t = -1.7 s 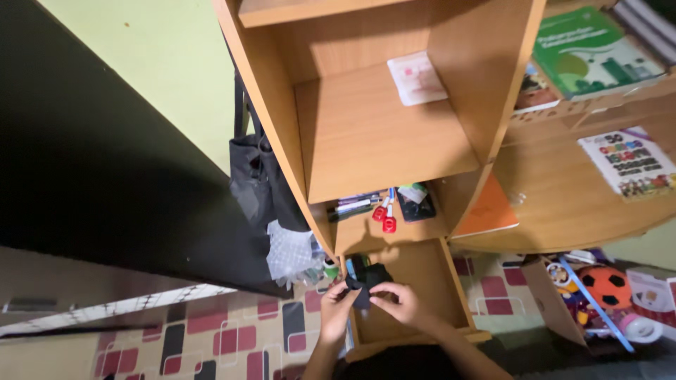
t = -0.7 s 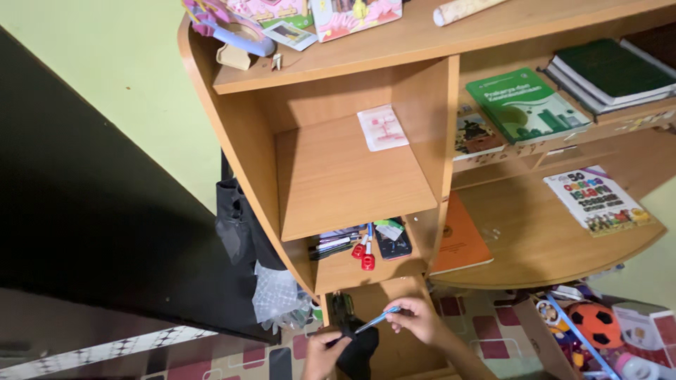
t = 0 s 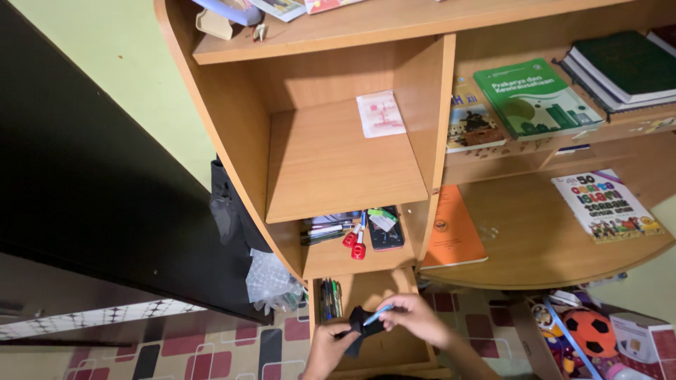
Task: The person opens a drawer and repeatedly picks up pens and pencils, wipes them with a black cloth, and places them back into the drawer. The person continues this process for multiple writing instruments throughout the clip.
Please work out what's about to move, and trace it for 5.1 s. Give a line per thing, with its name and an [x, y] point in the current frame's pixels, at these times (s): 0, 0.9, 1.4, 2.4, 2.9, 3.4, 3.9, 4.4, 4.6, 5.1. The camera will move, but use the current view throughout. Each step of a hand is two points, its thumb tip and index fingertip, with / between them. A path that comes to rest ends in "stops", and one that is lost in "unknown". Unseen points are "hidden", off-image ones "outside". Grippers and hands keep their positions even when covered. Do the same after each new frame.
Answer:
black cloth: [362, 327] [362, 330] [361, 321] [362, 315] [356, 320] [364, 322] [361, 324] [359, 322] [351, 322] [352, 316]
right hand: [384, 317]/[378, 314] [382, 319]/[379, 315] [377, 324]/[373, 317] [380, 313]/[375, 306] [394, 306]/[390, 300] [385, 317]/[381, 311] [389, 319]/[384, 313] [391, 306]/[386, 301] [387, 305]/[382, 300] [371, 316]/[365, 311]

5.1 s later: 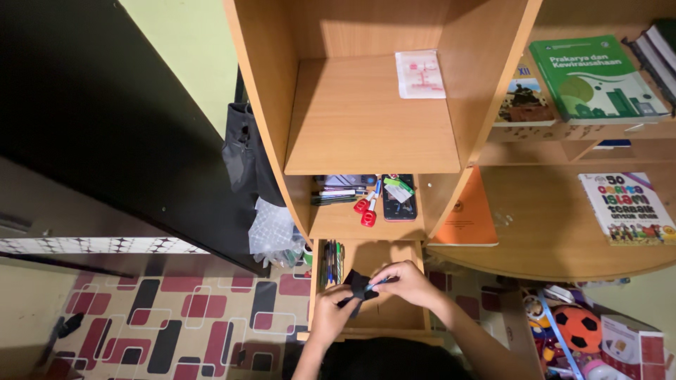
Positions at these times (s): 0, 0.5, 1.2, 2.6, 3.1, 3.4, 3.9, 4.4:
black cloth: [358, 287] [352, 291] [355, 294] [334, 311] [332, 306] [332, 299] stops
thin light-blue pen: [377, 284] [374, 278] [379, 278] [368, 275] [347, 265] [344, 255] [341, 257] [339, 259]
left hand: [358, 300]/[357, 293] [345, 298]/[345, 296] [348, 298]/[349, 294] [329, 319]/[325, 312] [328, 313]/[325, 306] [332, 308]/[328, 302] stops
right hand: [377, 289]/[371, 284] [389, 279]/[385, 272] [394, 280]/[388, 273] [383, 263]/[383, 259] [351, 251]/[353, 248] [346, 246]/[348, 244] [344, 247]/[347, 244] [346, 266]/[346, 258]

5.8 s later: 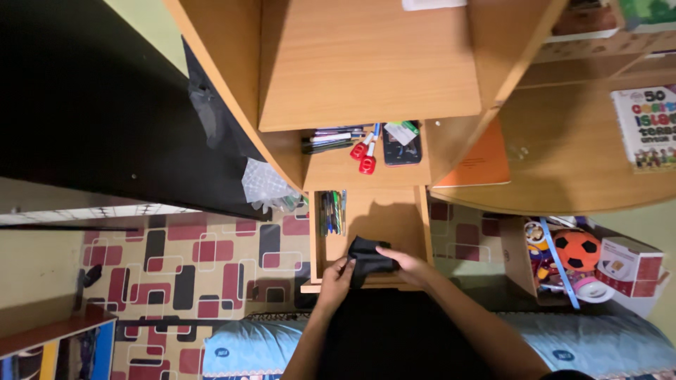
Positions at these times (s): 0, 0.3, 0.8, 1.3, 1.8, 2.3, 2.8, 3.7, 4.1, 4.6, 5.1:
black cloth: [369, 259] [383, 255] [409, 241] [411, 231] [406, 223] [384, 201] [384, 205] [393, 224] [397, 229] [392, 230] [411, 211]
dark pen: hidden hidden hidden hidden hidden hidden hidden [380, 222] [387, 226] [385, 246] [383, 248]
left hand: [353, 262]/[359, 261] [353, 264]/[354, 261] [362, 266]/[367, 260] [367, 263]/[367, 261] [361, 248]/[359, 248] [337, 193]/[329, 173] [324, 185]/[324, 166] [377, 240]/[373, 240] [383, 249]/[380, 244] [387, 251]/[385, 248] [393, 253]/[390, 247]
right hand: [379, 248]/[368, 256] [401, 238]/[386, 244] [425, 230]/[407, 229] [429, 222]/[409, 221] [427, 211]/[407, 210] [402, 192]/[389, 189] [403, 196]/[388, 196] [417, 215]/[389, 213] [421, 224]/[400, 223] [407, 236]/[401, 231] [419, 219]/[413, 214]

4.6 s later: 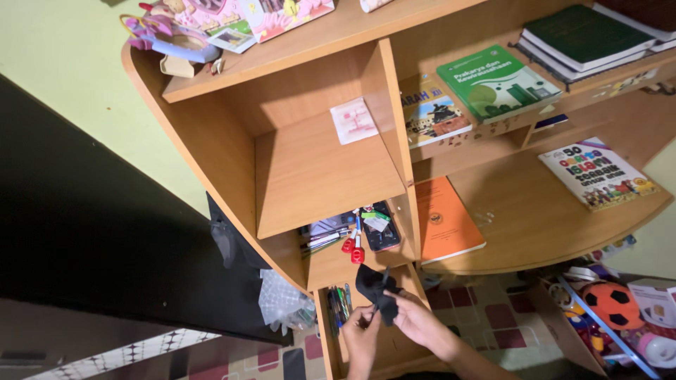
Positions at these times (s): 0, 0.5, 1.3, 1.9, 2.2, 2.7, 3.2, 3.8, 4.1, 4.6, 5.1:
black cloth: [377, 290] [392, 272] [393, 273] [390, 302] [398, 281] [374, 292] [375, 292] [387, 274] [384, 280] [382, 293] [395, 285]
dark pen: [375, 307] [375, 311] [383, 313] [377, 327] [384, 312] [362, 322] [361, 322] [367, 305] [366, 311] [369, 320] [378, 313]
left hand: [378, 312]/[376, 310] [383, 312]/[380, 308] [382, 319]/[383, 314] [384, 325]/[386, 320] [383, 321]/[382, 311] [370, 316]/[369, 314] [369, 315]/[364, 310] [369, 312]/[364, 303] [370, 312]/[366, 304] [376, 316]/[372, 309] [378, 322]/[376, 314]
right hand: [391, 293]/[385, 290] [400, 278]/[395, 275] [404, 278]/[399, 276] [392, 296]/[385, 298] [406, 278]/[400, 277] [376, 294]/[373, 292] [375, 293]/[372, 288] [384, 268]/[385, 267] [384, 277]/[382, 276] [384, 291]/[380, 288] [398, 283]/[393, 281]

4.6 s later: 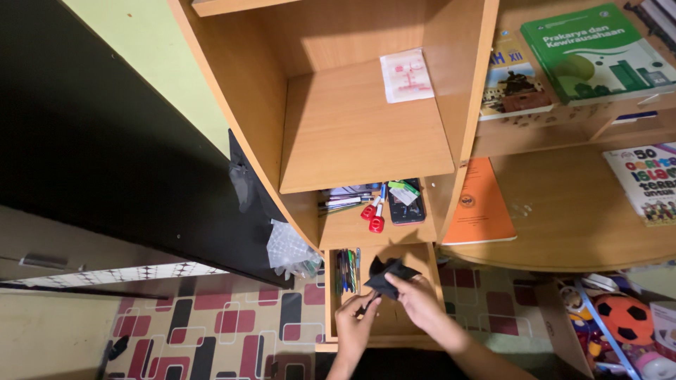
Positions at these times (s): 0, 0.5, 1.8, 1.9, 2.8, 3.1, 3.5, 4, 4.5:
black cloth: [389, 277] [403, 271] [402, 284] [400, 280] [388, 275] [374, 247] [347, 225] [343, 217] [339, 221]
dark pen: [370, 302] [379, 296] [388, 298] [383, 299] [353, 302] [331, 293] [312, 296] [310, 287] [317, 270]
left hand: [378, 301]/[375, 293] [379, 306]/[378, 297] [381, 299]/[386, 303] [384, 302]/[387, 300] [345, 315]/[342, 303] [325, 313]/[322, 302] [307, 307]/[305, 298] [302, 297]/[301, 290] [308, 288]/[307, 279]
right hand: [391, 276]/[387, 271] [407, 269]/[402, 266] [399, 286]/[398, 278] [404, 278]/[400, 272] [381, 275]/[381, 267] [369, 255]/[364, 247] [338, 233]/[339, 228] [337, 233]/[341, 219] [348, 266]/[343, 267]

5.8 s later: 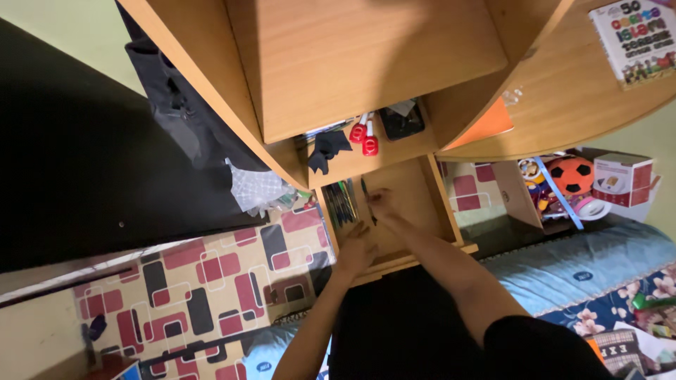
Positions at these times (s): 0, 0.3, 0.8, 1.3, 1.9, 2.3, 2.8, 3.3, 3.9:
dark pen: [369, 202] [364, 203] [358, 203] [362, 214] stops
left hand: [376, 248]/[369, 234] [376, 246]/[367, 230] [375, 252]/[364, 232] [371, 263]/[365, 242] [363, 246]/[363, 233] [357, 240]/[355, 228] [350, 231]/[349, 221] [347, 224]/[346, 215] [340, 224]/[337, 216]
right hand: [364, 197]/[367, 196] [359, 195]/[361, 195] [358, 200]/[360, 199] [387, 221]/[385, 213] [396, 225]/[390, 219] [387, 224]/[381, 215] [383, 220]/[378, 211] [354, 185]/[352, 178] [334, 179]/[334, 162]

